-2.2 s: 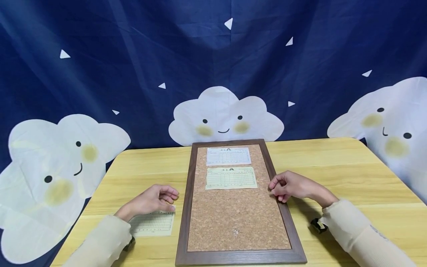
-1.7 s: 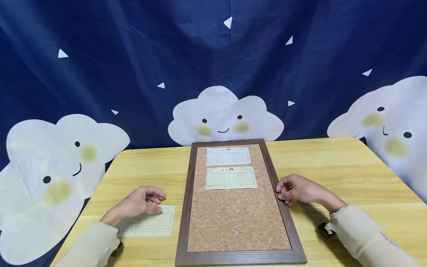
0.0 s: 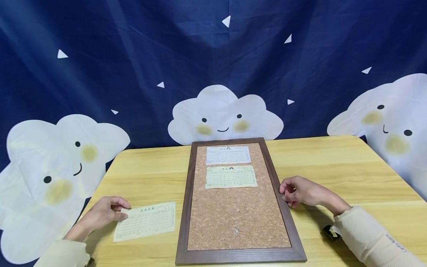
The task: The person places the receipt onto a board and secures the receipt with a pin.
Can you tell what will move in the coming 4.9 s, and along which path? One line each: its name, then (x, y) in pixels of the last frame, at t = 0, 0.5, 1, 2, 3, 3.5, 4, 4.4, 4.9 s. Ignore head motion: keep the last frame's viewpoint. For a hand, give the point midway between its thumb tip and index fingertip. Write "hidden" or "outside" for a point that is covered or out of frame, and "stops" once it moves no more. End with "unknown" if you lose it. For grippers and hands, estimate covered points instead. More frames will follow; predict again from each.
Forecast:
pale yellow paper receipt: (146, 220) (143, 219) (145, 206) (151, 197) (167, 192) (172, 192) (177, 191) (179, 191) (183, 191)
left hand: (126, 214) (124, 206) (123, 200) (127, 191) (144, 185) (149, 184) (153, 183) (156, 182) unknown
right hand: (283, 199) (283, 199) (283, 198) (283, 198) (279, 197) (273, 194) (266, 189) (261, 188) (256, 188)

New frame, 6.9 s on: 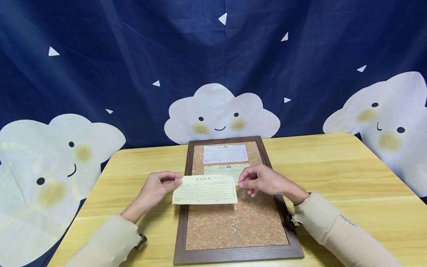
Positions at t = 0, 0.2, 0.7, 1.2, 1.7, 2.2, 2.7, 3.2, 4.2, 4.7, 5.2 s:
pale yellow paper receipt: (206, 190) (209, 189) (213, 188) (217, 187) (222, 187) (225, 187) (228, 189) (229, 191) (232, 195) (232, 197) (232, 200)
left hand: (180, 181) (183, 181) (187, 180) (192, 181) (194, 185) (197, 187) (200, 188) (202, 190) (204, 194) (205, 196) (206, 199)
right hand: (240, 187) (239, 188) (240, 187) (243, 186) (248, 185) (251, 186) (253, 186) (255, 189) (256, 193) (256, 195) (255, 198)

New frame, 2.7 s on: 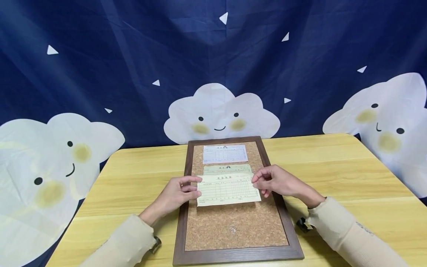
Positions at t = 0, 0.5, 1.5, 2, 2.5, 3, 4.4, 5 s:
pale yellow paper receipt: (228, 189) (229, 192) (231, 195) (231, 197) (232, 200) (231, 203) stops
left hand: (200, 188) (202, 191) (204, 195) (205, 196) (205, 200) (206, 202) stops
right hand: (253, 187) (255, 189) (256, 194) (256, 195) (255, 198) (255, 201) (255, 204) (255, 204)

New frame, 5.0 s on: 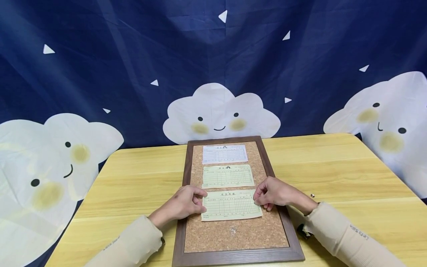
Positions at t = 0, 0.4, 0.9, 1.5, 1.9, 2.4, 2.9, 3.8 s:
right hand: (255, 205) (256, 206) (257, 206) (257, 204) (260, 201) (265, 196) (272, 194) (284, 191)

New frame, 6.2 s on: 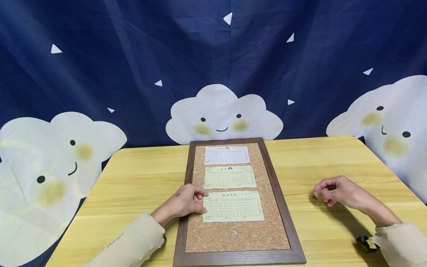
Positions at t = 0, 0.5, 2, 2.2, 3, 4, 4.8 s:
small metal push pin: (314, 198) (314, 198) (314, 198) (313, 198) (312, 193) (303, 186) (296, 182)
right hand: (317, 196) (317, 201) (316, 202) (316, 202) (316, 196) (305, 189) (298, 185)

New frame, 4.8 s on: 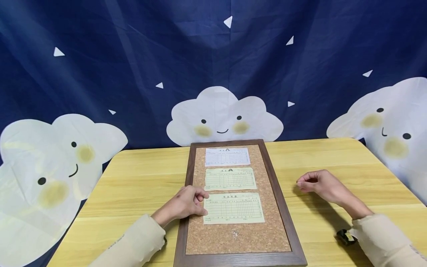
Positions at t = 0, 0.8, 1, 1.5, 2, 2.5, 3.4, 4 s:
small metal push pin: (297, 183) (288, 184) (285, 185) (281, 185) (277, 185) (272, 183) (265, 180) (262, 179)
right hand: (298, 187) (289, 188) (286, 188) (282, 187) (279, 186) (273, 184) (267, 184) (264, 183)

